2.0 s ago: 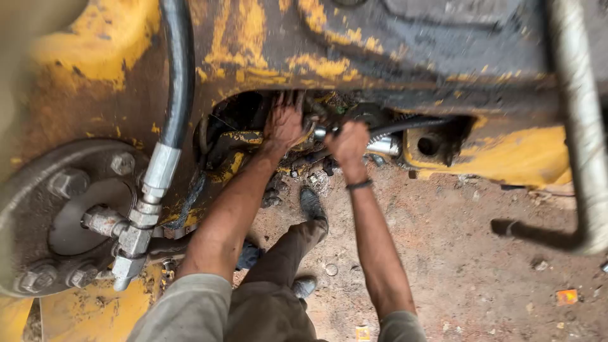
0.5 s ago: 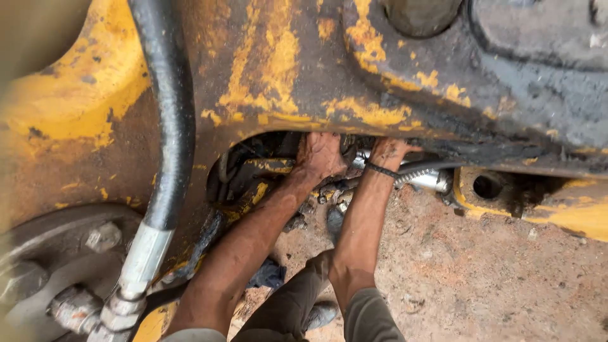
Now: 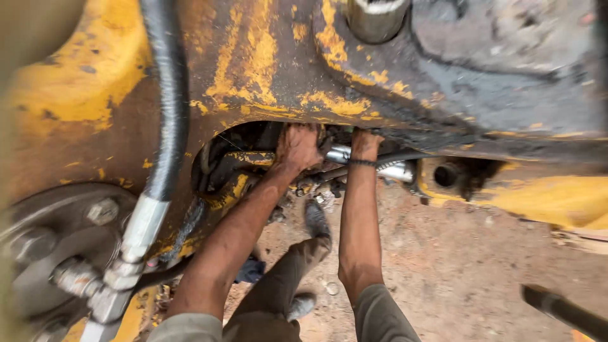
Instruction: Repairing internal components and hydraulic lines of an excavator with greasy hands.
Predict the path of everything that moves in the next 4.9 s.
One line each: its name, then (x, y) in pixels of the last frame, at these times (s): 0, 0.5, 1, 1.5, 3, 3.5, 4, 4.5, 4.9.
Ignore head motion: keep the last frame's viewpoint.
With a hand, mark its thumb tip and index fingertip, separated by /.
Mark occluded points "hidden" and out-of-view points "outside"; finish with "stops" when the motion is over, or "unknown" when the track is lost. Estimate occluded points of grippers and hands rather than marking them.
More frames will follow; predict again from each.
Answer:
small dark metal wrench: hidden hidden (286, 161) (285, 177) (276, 175) (277, 174) hidden hidden hidden
left hand: (330, 139)/(312, 123) (334, 151)/(329, 160) (291, 188)/(291, 195) (283, 184)/(261, 197) (283, 190)/(267, 193) (274, 197)/(273, 201) (278, 179)/(278, 189) (293, 167)/(300, 171) (362, 157)/(376, 164)
right hand: (360, 137)/(361, 129) (350, 158)/(357, 142) (551, 321)/(545, 294) unknown

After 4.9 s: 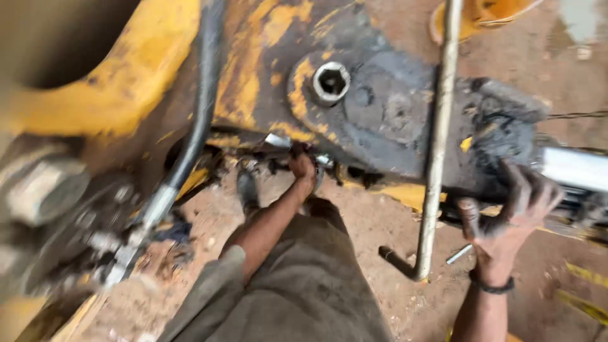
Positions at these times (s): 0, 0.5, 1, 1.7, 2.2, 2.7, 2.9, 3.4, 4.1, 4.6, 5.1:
small dark metal wrench: hidden (240, 128) (229, 117) (234, 118) (236, 129) (258, 121) (268, 117) (229, 117) (226, 118) (236, 134) (247, 152)
left hand: (301, 135)/(310, 142) (243, 135)/(246, 137) (227, 132)/(226, 142) (237, 129)/(231, 128) (234, 142)/(234, 127) (265, 133)/(268, 134) (268, 132)/(267, 133) (225, 134)/(224, 139) (224, 135)/(222, 146) (294, 158)/(288, 165) (248, 164)/(252, 180)
right hand: (457, 197)/(503, 160) (449, 205)/(497, 171) (444, 207)/(485, 172) (444, 201)/(486, 164) (450, 207)/(496, 165) (450, 198)/(510, 151) (445, 186)/(509, 141) (429, 208)/(491, 162) (431, 206)/(487, 157) (452, 213)/(520, 156) (459, 209)/(506, 156)

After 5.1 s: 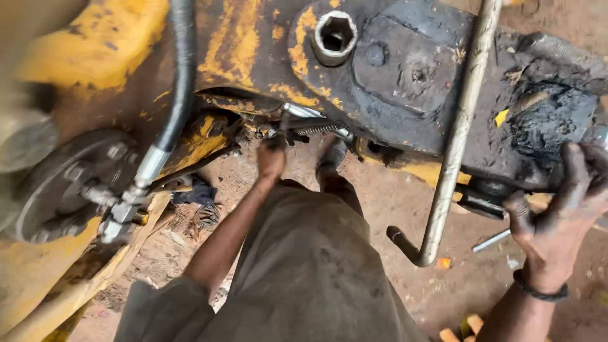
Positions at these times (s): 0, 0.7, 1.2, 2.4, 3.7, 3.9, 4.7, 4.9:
small dark metal wrench: (283, 123) (282, 82) (314, 84) hidden (286, 70) (286, 76) (309, 77) (319, 75)
left hand: (283, 135)/(285, 151) (275, 108)/(270, 106) (323, 106)/(328, 103) (352, 84)/(366, 88) (262, 102)/(261, 105) (257, 97)/(263, 105) (328, 100)/(333, 101) (341, 91)/(347, 92)
right hand: (508, 200)/(575, 148) (493, 215)/(537, 158) (508, 227)/(530, 190) (502, 225)/(539, 182) (512, 225)/(557, 179) (508, 232)/(549, 185) (499, 230)/(536, 179) (497, 240)/(530, 189)

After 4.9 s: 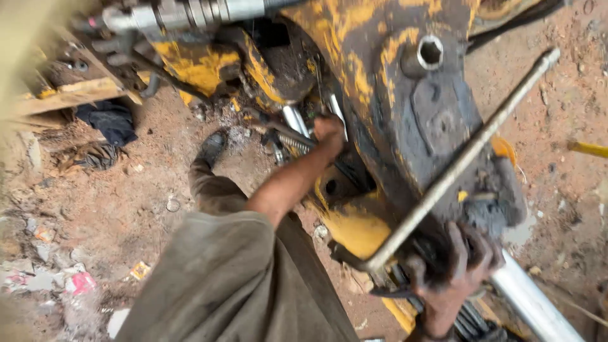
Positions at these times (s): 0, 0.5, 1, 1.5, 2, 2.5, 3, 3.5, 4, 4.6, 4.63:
small dark metal wrench: (319, 93) (286, 84) (287, 73) (287, 75) (287, 88) (287, 102) (281, 76) (283, 80) (288, 79) (311, 96) (310, 92)
left hand: (326, 117)/(328, 123) (272, 104)/(268, 114) (269, 83)/(259, 88) (269, 94)/(266, 97) (307, 151)/(301, 142) (281, 117)/(280, 132) (260, 92)/(255, 96) (263, 100)/(262, 92) (269, 100)/(270, 103) (318, 117)/(319, 121) (316, 118)/(316, 122)
right hand: (412, 255)/(451, 225) (401, 261)/(444, 233) (397, 251)/(441, 228) (401, 252)/(439, 229) (394, 244)/(435, 224) (394, 244)/(444, 225) (394, 247)/(441, 226) (392, 244)/(436, 225) (392, 244)/(431, 227) (395, 249)/(441, 233) (396, 249)/(443, 234)

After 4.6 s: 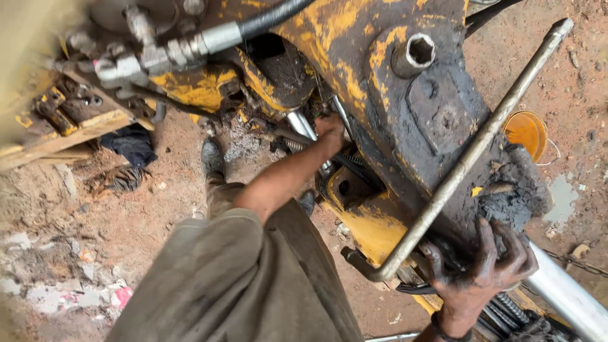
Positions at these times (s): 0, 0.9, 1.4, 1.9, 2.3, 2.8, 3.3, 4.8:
small dark metal wrench: (319, 93) (290, 77) (318, 108) (289, 84) (289, 77) (292, 80) (314, 103) (314, 93)
left hand: (330, 118)/(330, 122) (275, 106)/(275, 102) (330, 120)/(330, 123) (282, 106)/(284, 109) (270, 94)/(265, 94) (276, 109)/(279, 108) (322, 119)/(322, 122) (314, 102)/(309, 104)
right hand: (428, 247)/(478, 226) (423, 249)/(471, 228) (422, 242)/(468, 224) (430, 248)/(479, 231) (429, 251)/(477, 229) (428, 248)/(471, 230) (431, 253)/(485, 233) (436, 255)/(492, 238)

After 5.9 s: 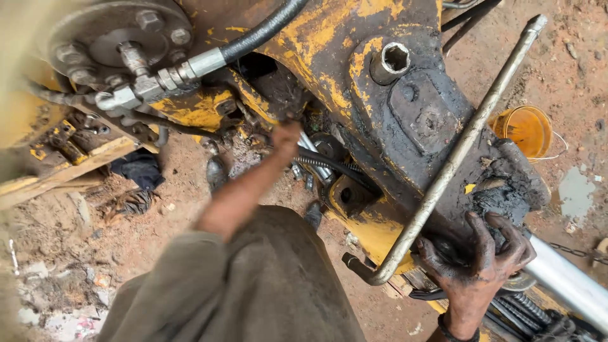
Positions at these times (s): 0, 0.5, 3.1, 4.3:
small dark metal wrench: (293, 106) (324, 95) hidden hidden
left hand: (298, 127)/(301, 132) (320, 111)/(316, 113) unknown
right hand: (423, 244)/(467, 216) (449, 281)/(504, 282) (328, 108)/(323, 109) (330, 110)/(327, 108)

